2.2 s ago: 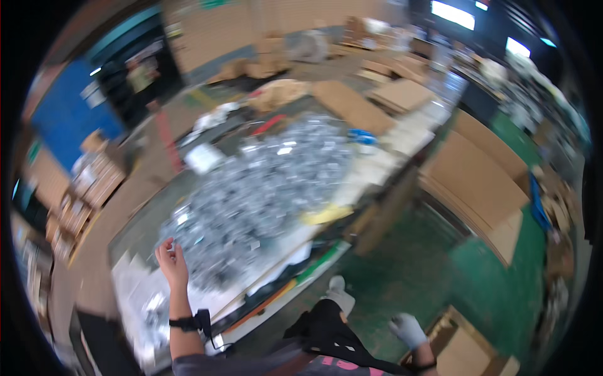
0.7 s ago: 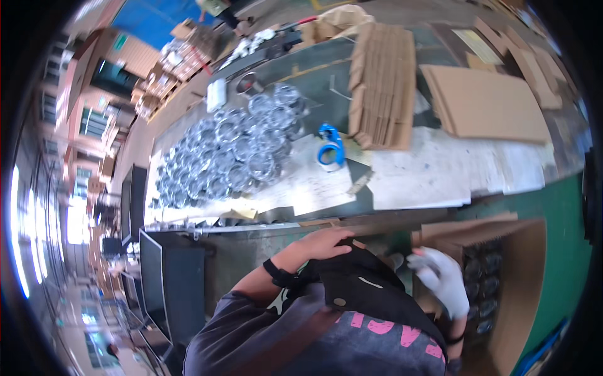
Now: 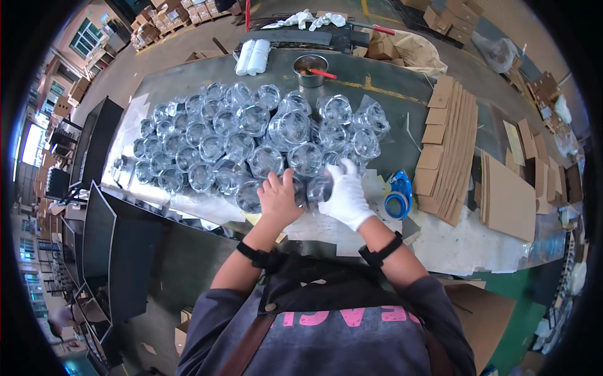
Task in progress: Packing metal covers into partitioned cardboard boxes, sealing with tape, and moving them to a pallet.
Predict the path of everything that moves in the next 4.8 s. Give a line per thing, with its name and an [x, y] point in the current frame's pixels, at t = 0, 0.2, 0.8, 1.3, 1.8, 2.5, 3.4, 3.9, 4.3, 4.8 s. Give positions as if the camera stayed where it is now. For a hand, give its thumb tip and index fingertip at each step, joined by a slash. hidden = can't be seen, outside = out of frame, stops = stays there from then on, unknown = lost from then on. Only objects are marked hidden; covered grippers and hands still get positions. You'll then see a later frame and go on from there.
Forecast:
plastic-wrapped metal cover: [334, 179] [366, 202] [349, 204] [393, 261] outside [414, 373] [416, 370] stops
plastic-wrapped metal cover: [318, 192] [318, 192] [318, 192] [397, 227] outside [437, 371] stops
plastic-wrapped metal cover: [285, 188] [279, 195] [269, 250] [307, 230] [273, 223] [480, 350] [432, 359] [411, 366] stops
plastic-wrapped metal cover: hidden hidden [288, 196] [303, 211] [281, 187] [493, 314] [424, 359] stops
left hand: [299, 209]/[285, 172] [288, 213]/[269, 177] [249, 242]/[280, 230] [316, 223]/[299, 201] [286, 204]/[278, 191] [483, 357]/[477, 326] [425, 360]/[425, 350] [463, 357]/[461, 349] [409, 246]/[403, 239] [332, 173]/[323, 167]
right hand: [324, 200]/[331, 170] [365, 213]/[368, 179] [351, 224]/[342, 203] [387, 268]/[399, 248] outside [418, 371]/[422, 374] [433, 368]/[433, 367] [402, 368]/[405, 366] outside/[399, 375] outside

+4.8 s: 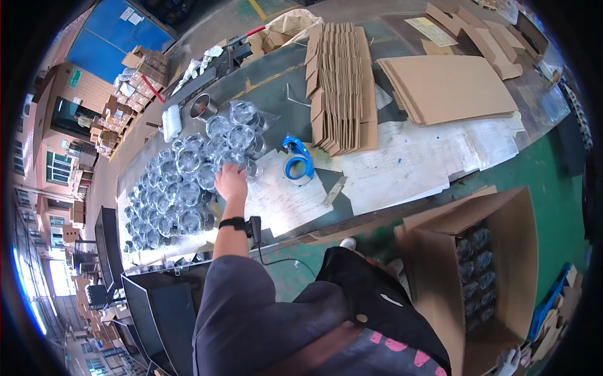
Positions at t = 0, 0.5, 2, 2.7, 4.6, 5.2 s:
plastic-wrapped metal cover: [232, 167] [427, 263] [451, 337] hidden hidden hidden
left hand: [245, 172]/[236, 172] [413, 295]/[426, 299] [461, 228]/[453, 221] [355, 248]/[350, 235] [165, 331]/[171, 320] outside
right hand: [513, 349]/[517, 345] [448, 277]/[469, 245] [478, 369]/[477, 370] [454, 328]/[458, 320] unknown

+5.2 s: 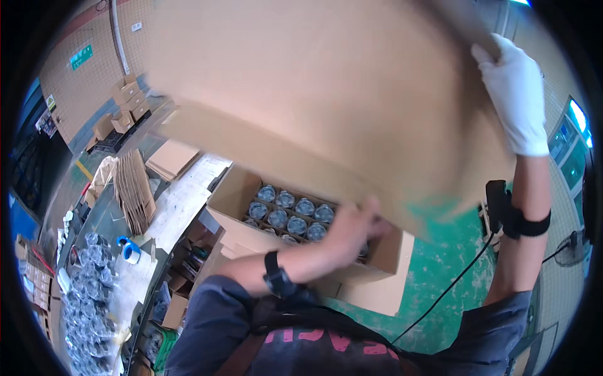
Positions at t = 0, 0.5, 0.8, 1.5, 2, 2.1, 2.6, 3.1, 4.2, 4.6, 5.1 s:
creased cardboard liner sheet: [330, 103] [301, 215] [293, 208] [306, 227] [308, 231] [298, 220] stops
cardboard grid divider: hidden hidden hidden hidden hidden hidden [144, 177] [150, 178] [268, 126] [313, 194] [317, 224]
left hand: [368, 199]/[371, 197] [308, 237]/[322, 263] [300, 239]/[312, 255] [254, 237]/[271, 207] [258, 231]/[272, 209] [269, 210]/[271, 205] [148, 186]/[140, 189] [163, 189]/[150, 185] [220, 154]/[240, 146] [261, 168]/[263, 176] [268, 189]/[266, 194]
right hand: [478, 52]/[486, 41] [341, 184]/[342, 184] [328, 178]/[328, 182] [349, 263]/[350, 234] [347, 257]/[346, 233] [339, 246]/[344, 238] [430, 258]/[440, 255] [332, 186]/[341, 183] [280, 104]/[284, 113] [374, 221]/[371, 234] [368, 255]/[372, 264]

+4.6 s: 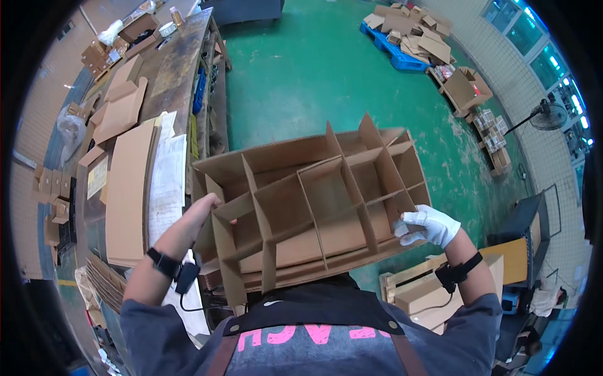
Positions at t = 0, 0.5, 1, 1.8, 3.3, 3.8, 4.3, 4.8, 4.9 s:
cardboard grid divider: [311, 207] [320, 215] [310, 220] [305, 217] hidden hidden hidden [282, 227] [282, 227]
plastic-wrapped metal cover: hidden hidden hidden hidden outside [251, 369] [234, 373] outside [231, 373]
plastic-wrapped metal cover: hidden hidden hidden hidden outside outside outside [174, 375] [200, 296]
plastic-wrapped metal cover: hidden hidden hidden hidden outside outside outside [138, 375] [148, 287]
left hand: [222, 200]/[230, 207] [235, 199]/[236, 204] [251, 227]/[232, 206] [204, 281]/[202, 275] outside outside outside outside outside
right hand: [402, 211]/[396, 216] [393, 228]/[400, 234] [367, 197]/[373, 182] [338, 195]/[336, 191] outside outside outside outside/[163, 356] [190, 309]/[182, 262]

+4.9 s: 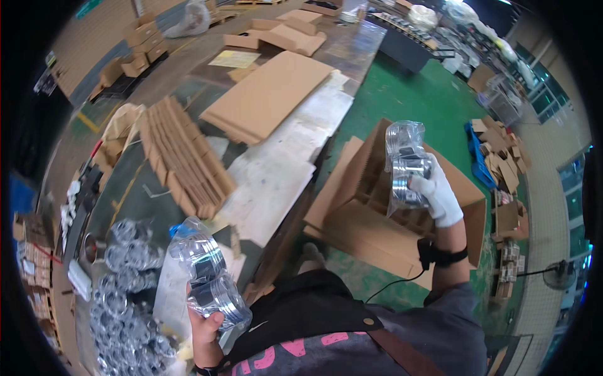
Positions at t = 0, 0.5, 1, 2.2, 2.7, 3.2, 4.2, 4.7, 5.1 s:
plastic-wrapped metal cover: [221, 303] [271, 273] [336, 250] [350, 210] stops
plastic-wrapped metal cover: [198, 252] [293, 190] [361, 189] stops
plastic-wrapped metal cover: [411, 180] [372, 175] hidden hidden hidden hidden hidden hidden [386, 179]
plastic-wrapped metal cover: [405, 141] [372, 165] stops
plastic-wrapped metal cover: hidden hidden hidden hidden [120, 262] [151, 292] [203, 316] [229, 289] [312, 233]
plastic-wrapped metal cover: hidden hidden hidden hidden hidden [140, 270] [171, 306] [211, 252] [304, 192]
plastic-wrapped metal cover: hidden hidden hidden hidden [146, 255] [147, 243] [181, 265] [397, 190] [385, 217]
plastic-wrapped metal cover: hidden hidden hidden hidden hidden hidden [162, 245] [410, 148] [388, 193]
left hand: [221, 314]/[202, 273] [322, 244]/[284, 213] [372, 229]/[364, 195] [245, 239]/[236, 234] [147, 268]/[119, 257] [166, 296]/[138, 279] [210, 320]/[189, 310] [243, 298]/[213, 266] [332, 247]/[285, 211]
right hand: [408, 181]/[407, 155] [365, 175]/[372, 163] [379, 177]/[361, 175] [384, 184]/[383, 183] [345, 151]/[332, 140] [152, 259]/[135, 238] [171, 277]/[171, 251] [393, 193]/[406, 163] [383, 208]/[388, 200]

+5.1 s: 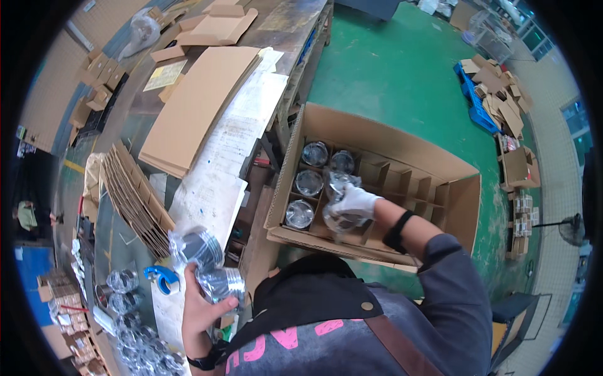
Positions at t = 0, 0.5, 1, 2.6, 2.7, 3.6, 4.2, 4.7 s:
plastic-wrapped metal cover: [222, 285] [267, 255] [346, 200] hidden hidden hidden [362, 195] [362, 195]
plastic-wrapped metal cover: [198, 249] [249, 203] [379, 164] hidden hidden hidden [368, 164] [368, 164]
plastic-wrapped metal cover: [344, 214] [329, 222] hidden hidden hidden hidden [326, 216] [326, 216]
plastic-wrapped metal cover: hidden hidden hidden [110, 282] [105, 281] [139, 308] [418, 221] [394, 200]
plastic-wrapped metal cover: hidden hidden hidden [126, 279] [126, 279] [130, 273] [411, 184] [389, 173]
plastic-wrapped metal cover: hidden hidden hidden [119, 294] [118, 296] [149, 299] [163, 317] [200, 276]
plastic-wrapped metal cover: hidden hidden hidden hidden hidden [130, 293] [131, 320] [172, 222]
left hand: [237, 302]/[199, 262] [281, 276]/[241, 219] [351, 223]/[347, 178] [127, 283]/[112, 289] [126, 286]/[112, 291] [148, 296]/[136, 297] [150, 308]/[156, 306] [214, 290]/[175, 239]
right hand: [332, 211]/[345, 192] [321, 220]/[335, 198] [376, 160]/[378, 156] [118, 280]/[111, 262] [114, 280]/[109, 261] [144, 315]/[140, 269] [404, 217]/[420, 186] [386, 197]/[396, 185]

